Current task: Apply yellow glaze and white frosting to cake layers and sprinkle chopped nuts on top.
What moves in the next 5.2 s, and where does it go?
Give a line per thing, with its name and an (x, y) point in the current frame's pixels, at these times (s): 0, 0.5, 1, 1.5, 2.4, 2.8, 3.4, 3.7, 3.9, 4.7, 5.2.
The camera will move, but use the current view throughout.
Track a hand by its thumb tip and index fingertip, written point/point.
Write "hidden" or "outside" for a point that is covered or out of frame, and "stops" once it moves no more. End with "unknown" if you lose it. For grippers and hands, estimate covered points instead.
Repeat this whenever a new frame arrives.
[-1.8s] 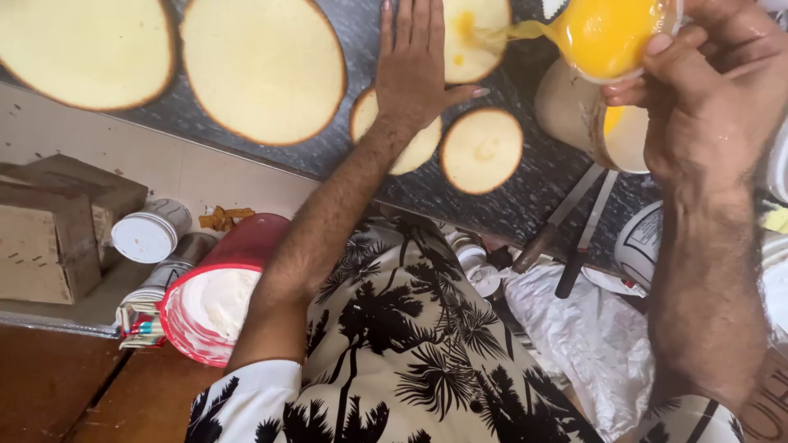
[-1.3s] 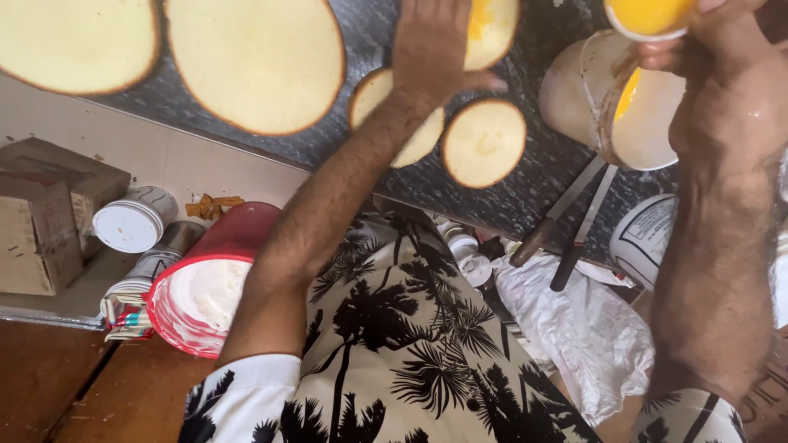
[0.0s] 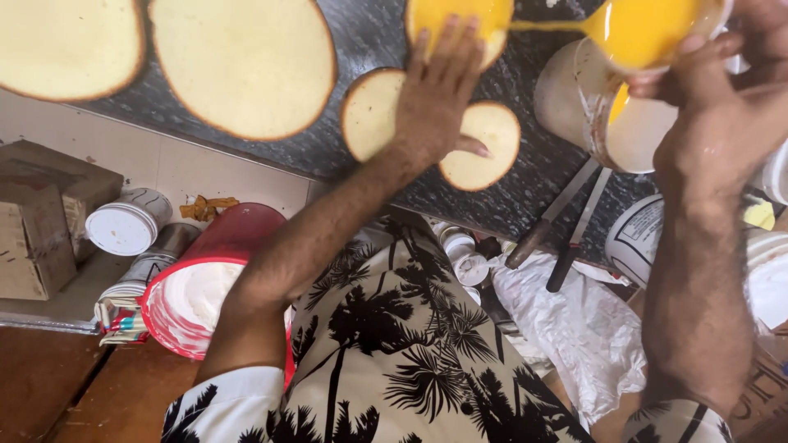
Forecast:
small clear plastic cup: (659, 27) (605, 20) (525, 44) (502, 25) (506, 28) (507, 30) (475, 20) (479, 25) (481, 29) (695, 5) (633, 28)
small white glaze bucket: (609, 105) (609, 105) (609, 105) (609, 105) (609, 105) (609, 105) (609, 105) (609, 105) (609, 105) (609, 105) (631, 64)
left hand: (484, 154)/(481, 32) (474, 105)/(402, 4) (427, 126)/(372, 36) (437, 126)/(371, 36) (439, 114)/(372, 31) (434, 124)/(364, 49) (448, 149)/(381, 65) (446, 131)/(396, 33) (446, 165)/(405, 70) (437, 138)/(363, 56) (541, 107)/(529, 23)
right hand: (699, 44)/(717, 10) (652, 19)/(647, 28) (562, 56)/(576, 19) (548, 6)/(562, 3) outside (551, 49)/(554, 4) (510, 14)/outside outside (523, 32)/(513, 4) (668, 40)/(683, 38) (580, 58)/(583, 34)

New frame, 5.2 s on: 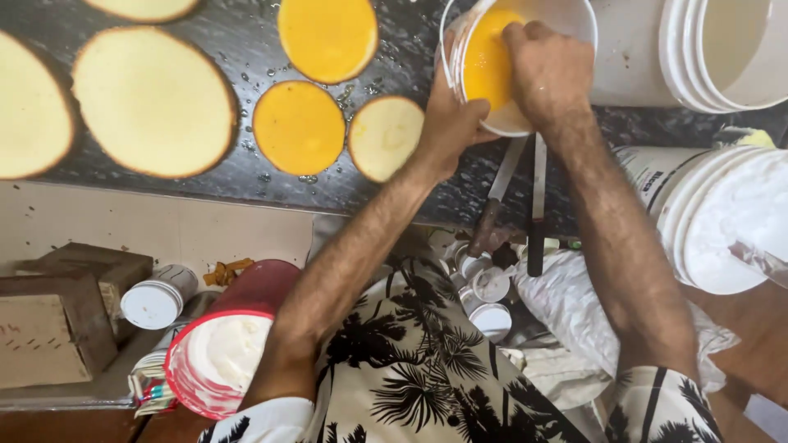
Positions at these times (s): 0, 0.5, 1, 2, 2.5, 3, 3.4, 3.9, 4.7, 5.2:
small clear plastic cup: (540, 23) (523, 41) (534, 58) (477, 63) (481, 91) (461, 67) (500, 61) (453, 83) (480, 87) (489, 50)
small white glaze bucket: (520, 59) (530, 60) (422, 76) stops
left hand: (486, 110)/(458, 39) (510, 104)/(472, 31) (428, 164)/(386, 98) (422, 153)/(351, 83) (415, 162)/(350, 90) (412, 157)/(339, 91) (430, 207)/(412, 114) (413, 144)/(334, 99) (422, 173)/(355, 109) (427, 166)/(359, 97)
right hand: (517, 58)/(513, 36) (550, 59)/(554, 22) (565, 73)/(565, 39) (512, 59)/(504, 37) (510, 100)/(510, 75) (492, 54)/(499, 16) (526, 76)/(533, 39) (487, 90)/(482, 65) (510, 95)/(516, 69) (525, 52)/(535, 23)

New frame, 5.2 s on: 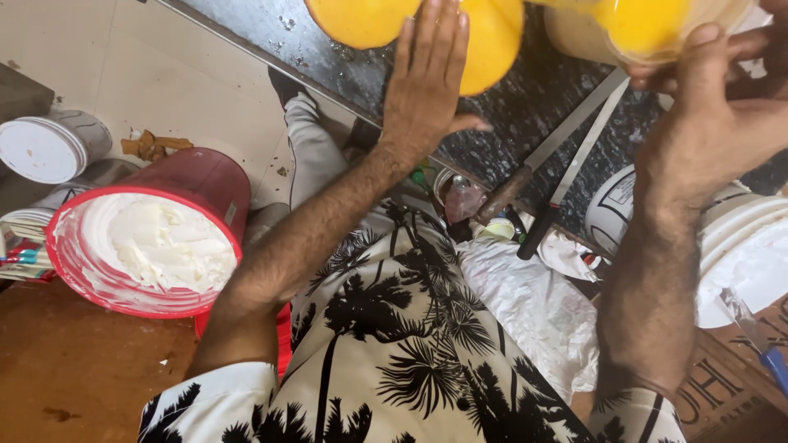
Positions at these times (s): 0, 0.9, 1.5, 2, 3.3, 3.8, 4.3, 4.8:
small clear plastic cup: (665, 22) (601, 46) outside outside (696, 46) (633, 97) (617, 108) (646, 44)
small white glaze bucket: (591, 32) (591, 32) (591, 32) (591, 32) (591, 32) (591, 32) (591, 32) (695, 75)
left hand: (486, 129)/(450, 17) (443, 70)/outside (464, 142)/(428, 18) (457, 130)/(415, 9) (496, 125)/outside (477, 163)/(458, 51) (487, 187)/(489, 94) (569, 99)/(558, 9)
right hand: (713, 42)/(746, 11) (639, 70)/(663, 49) (642, 5)/outside outside (723, 86)/(753, 74) (632, 129)/(648, 142) (617, 142)/(631, 158) (637, 68)/(663, 47)

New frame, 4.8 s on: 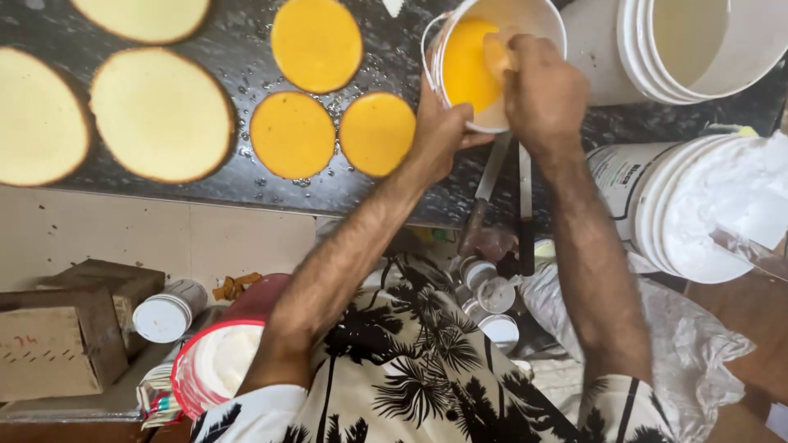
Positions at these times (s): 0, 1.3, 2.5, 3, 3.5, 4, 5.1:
small clear plastic cup: (501, 52) (473, 93) (368, 4) (341, 43) outside (347, 61) (381, 5)
small white glaze bucket: (496, 64) (491, 116) stops
left hand: (471, 112)/(436, 56) (311, 159)/(244, 139) (345, 114)/(289, 77) (345, 133)/(261, 93) (336, 112)/(295, 84) (343, 138)/(259, 103) (400, 191)/(350, 108)
right hand: (508, 70)/(512, 49) (502, 104)/(489, 71) outside/(394, 8) (370, 42)/(354, 19) outside (377, 58)/(365, 37) (408, 8)/outside

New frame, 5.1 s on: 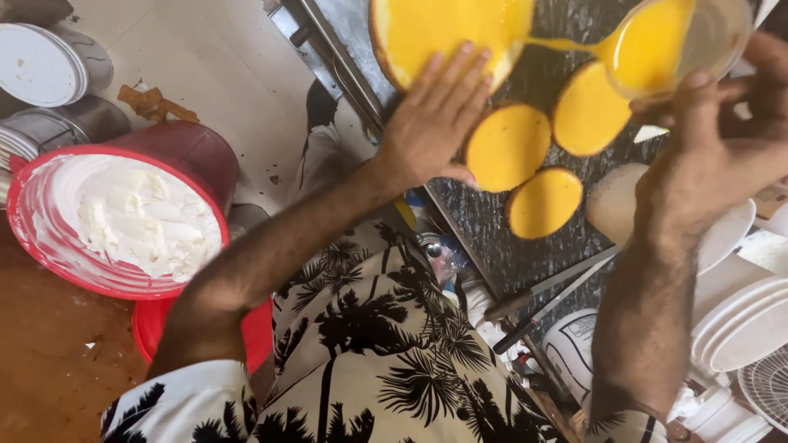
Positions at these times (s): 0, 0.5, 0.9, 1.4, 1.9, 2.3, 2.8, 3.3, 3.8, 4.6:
small clear plastic cup: (680, 44) (594, 70) (625, 9) (652, 20) (559, 44) (559, 71) (762, 195) (681, 162) (616, 135) (704, 191)
small white glaze bucket: (671, 219) (671, 219) (671, 219) (671, 219) (671, 219) (671, 219) (671, 219) (736, 224) (749, 205) outside
left hand: (462, 189)/(485, 80) (480, 111)/(400, 18) (483, 137)/(431, 15) (464, 177)/(492, 65) (477, 114)/(390, 22) (471, 140)/(417, 24) (516, 162)/(507, 72) (583, 191)/(647, 124) (580, 178)/(637, 106) (531, 25)/outside
right hand: (707, 76)/(736, 45) (626, 90)/(649, 69) outside (689, 49)/(722, 7) (580, 74)/(605, 47) (571, 109)/(578, 110) (753, 228)/(767, 233) (625, 166)/(637, 156) (619, 158)/(635, 136) (711, 226)/(734, 203)

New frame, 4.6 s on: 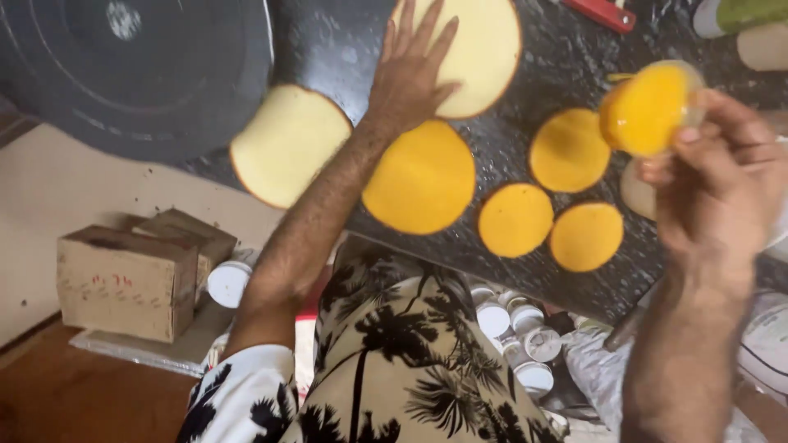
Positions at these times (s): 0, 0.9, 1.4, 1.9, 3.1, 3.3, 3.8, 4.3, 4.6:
small clear plastic cup: (655, 108) (653, 44) (624, 74) (657, 32) (654, 16) (670, 40) (595, 45) (639, 47) (665, 47)
left hand: (456, 71)/(453, 16) (507, 107)/(459, 10) (504, 166)/(481, 66) (513, 106)/(472, 33) (516, 105)/(473, 41) (520, 185)/(526, 79) (493, 125)/(444, 35) (517, 110)/(480, 48) (520, 192)/(543, 92)
right hand: (685, 135)/(698, 102) (686, 60)/(691, 38) (662, 94)/(665, 67) (705, 32)/(688, 33) (705, 1)/(698, 5) (690, 63)/(715, 28) (624, 61)/(640, 28) outside (700, 49)/(713, 27)

